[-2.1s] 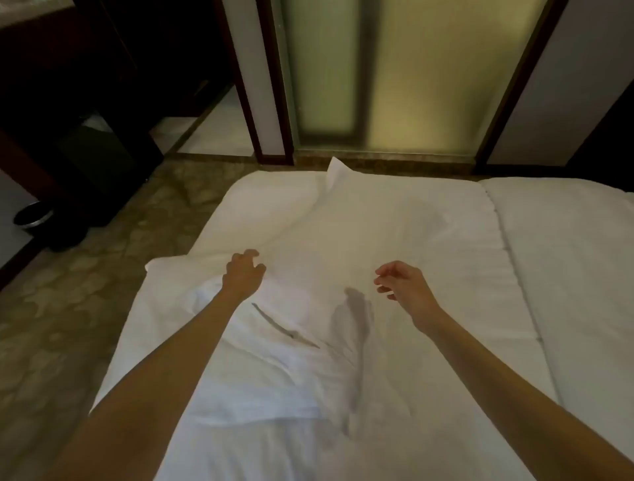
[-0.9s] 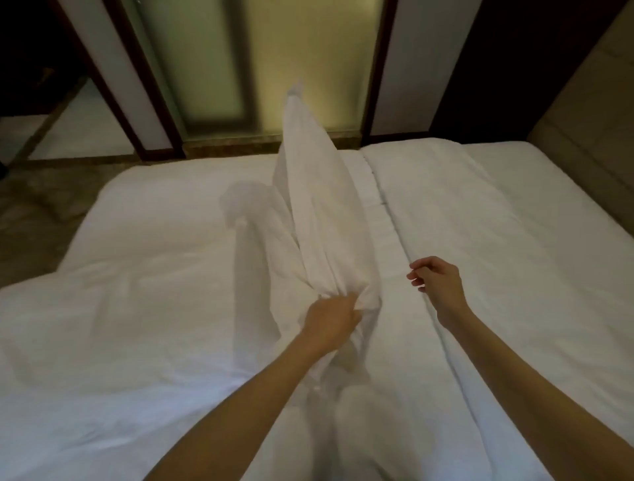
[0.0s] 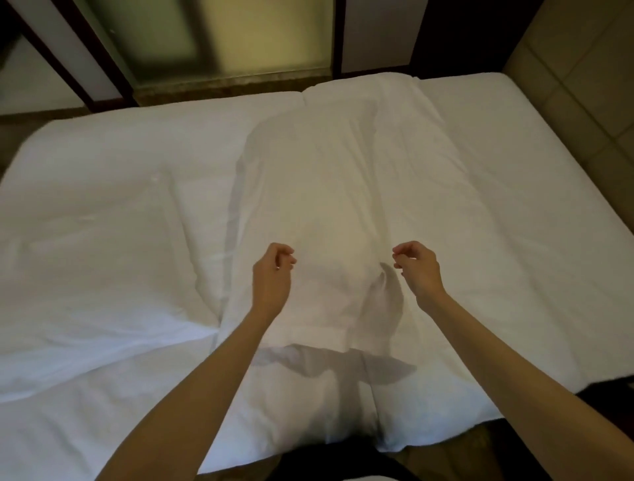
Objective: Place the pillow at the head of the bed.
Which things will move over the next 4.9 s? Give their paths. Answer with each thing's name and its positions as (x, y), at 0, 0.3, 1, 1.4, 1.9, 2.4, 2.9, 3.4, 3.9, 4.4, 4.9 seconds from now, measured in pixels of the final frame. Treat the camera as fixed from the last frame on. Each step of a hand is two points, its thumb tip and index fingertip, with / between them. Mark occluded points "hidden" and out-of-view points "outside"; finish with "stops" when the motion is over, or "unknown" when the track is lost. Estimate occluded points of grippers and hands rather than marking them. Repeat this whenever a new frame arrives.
white pillow: (312, 233) (298, 226) (294, 220) (309, 231) (401, 262) (621, 286) outside outside outside (577, 86) (586, 79)
left hand: (282, 257)/(294, 256) (241, 219)/(242, 217) (247, 207)/(249, 218) (242, 205)/(248, 213) (311, 201)/(321, 214) (509, 208)/(527, 228) (555, 152)/(571, 167) (580, 81)/(598, 86) (577, 35)/(586, 37) (547, 68)/(541, 68) (565, 43)/(572, 46)
right hand: (399, 259)/(393, 252) (348, 209)/(367, 203) (337, 192)/(344, 213) (375, 188)/(371, 215) (510, 192)/(504, 229) outside outside outside outside outside outside

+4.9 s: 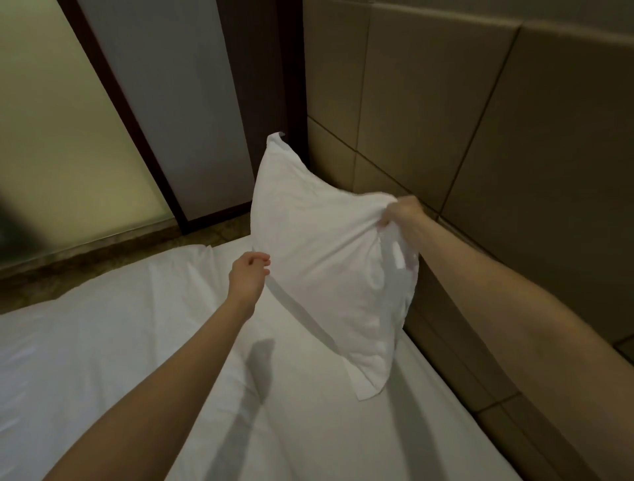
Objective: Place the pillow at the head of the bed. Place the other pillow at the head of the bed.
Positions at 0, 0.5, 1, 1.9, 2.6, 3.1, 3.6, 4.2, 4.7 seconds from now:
white pillow: (327, 263) (338, 261) (343, 265) (340, 246) stops
left hand: (254, 259)/(268, 257) (270, 281)/(285, 279) (292, 301)/(303, 298) (229, 433)/(262, 426) outside outside unknown
right hand: (379, 226)/(385, 212) (415, 234)/(421, 240) (447, 277)/(454, 284) (437, 388)/(432, 396) outside outside outside unknown

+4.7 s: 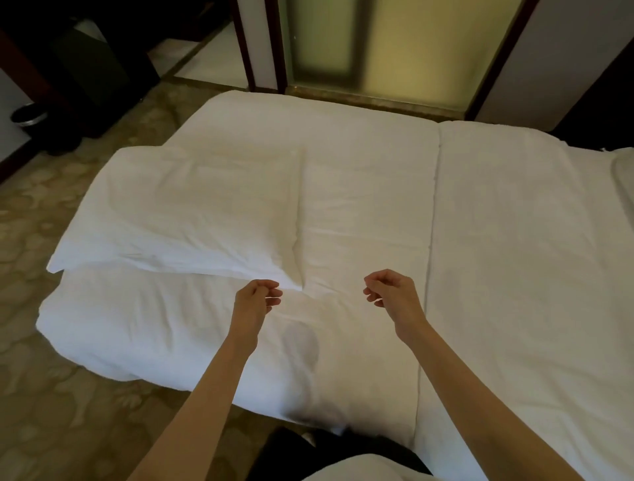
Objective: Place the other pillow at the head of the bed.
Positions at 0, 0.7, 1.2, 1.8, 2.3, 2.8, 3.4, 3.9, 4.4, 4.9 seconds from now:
white pillow: (188, 216) (188, 216) (188, 216) (205, 218) (216, 213) (253, 237) (246, 248) (245, 267) (327, 249) (444, 349)
left hand: (264, 294)/(279, 286) (170, 245)/(181, 241) (112, 207)/(122, 207) (130, 198)/(141, 193) (162, 180)/(174, 176) (201, 180)/(203, 178) (217, 184)/(215, 192) (195, 186)/(194, 182) (226, 179)/(235, 179) (354, 287)/(352, 283)
right hand: (369, 285)/(364, 283) (255, 229)/(250, 226) (186, 224)/(186, 221) (192, 225)/(189, 231) (214, 213)/(215, 207) (297, 213)/(295, 212) (245, 233)/(248, 238) (260, 224)/(268, 232) (330, 221)/(326, 243) (539, 331)/(570, 355)

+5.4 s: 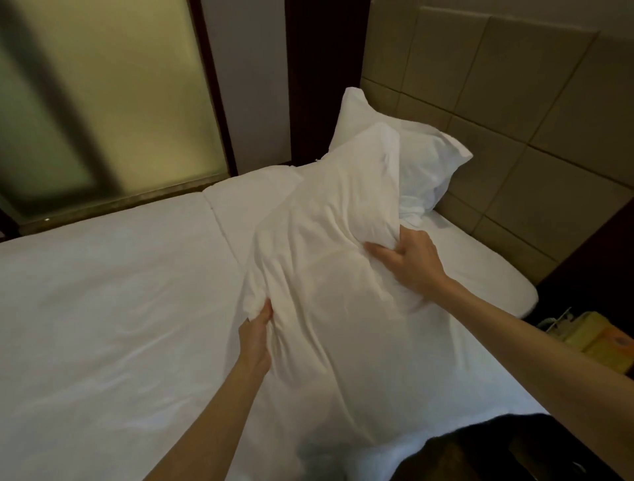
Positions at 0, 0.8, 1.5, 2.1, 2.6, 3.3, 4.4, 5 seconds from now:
white pillow: (416, 154) (416, 154) (416, 154) (416, 154) (416, 154) (361, 167) (363, 173) (362, 157)
white pillow: (357, 303) (500, 199) (535, 214) (459, 267) stops
left hand: (274, 301)/(272, 305) (429, 215)/(421, 227) (470, 198)/(469, 200) (438, 162)/(445, 164) (388, 143)/(392, 144) (360, 155)/(365, 153) (357, 160)/(362, 159) (368, 166)/(362, 191)
right hand: (366, 243)/(399, 255) (518, 145)/(539, 152) (540, 193)/(541, 182) (511, 160)/(505, 161) (447, 123)/(446, 115) (399, 149)/(403, 150) (389, 145)/(398, 139) (387, 138)/(383, 129)

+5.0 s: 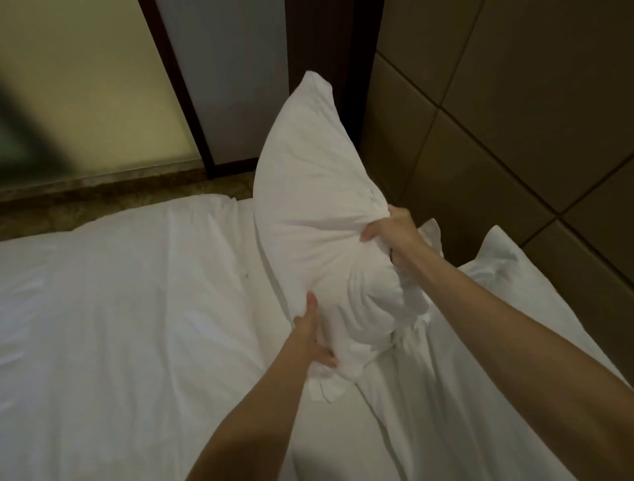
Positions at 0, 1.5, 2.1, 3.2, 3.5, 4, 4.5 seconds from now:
white pillow: (327, 238) (376, 216) stops
white pillow: (490, 387) (490, 387) outside outside outside outside outside
left hand: (315, 287)/(307, 317) (370, 269)/(384, 270) (579, 415)/(626, 398) outside (591, 414)/(581, 368) (599, 439)/(592, 393) outside
right hand: (362, 244)/(359, 218) (508, 269)/(510, 258) outside unknown

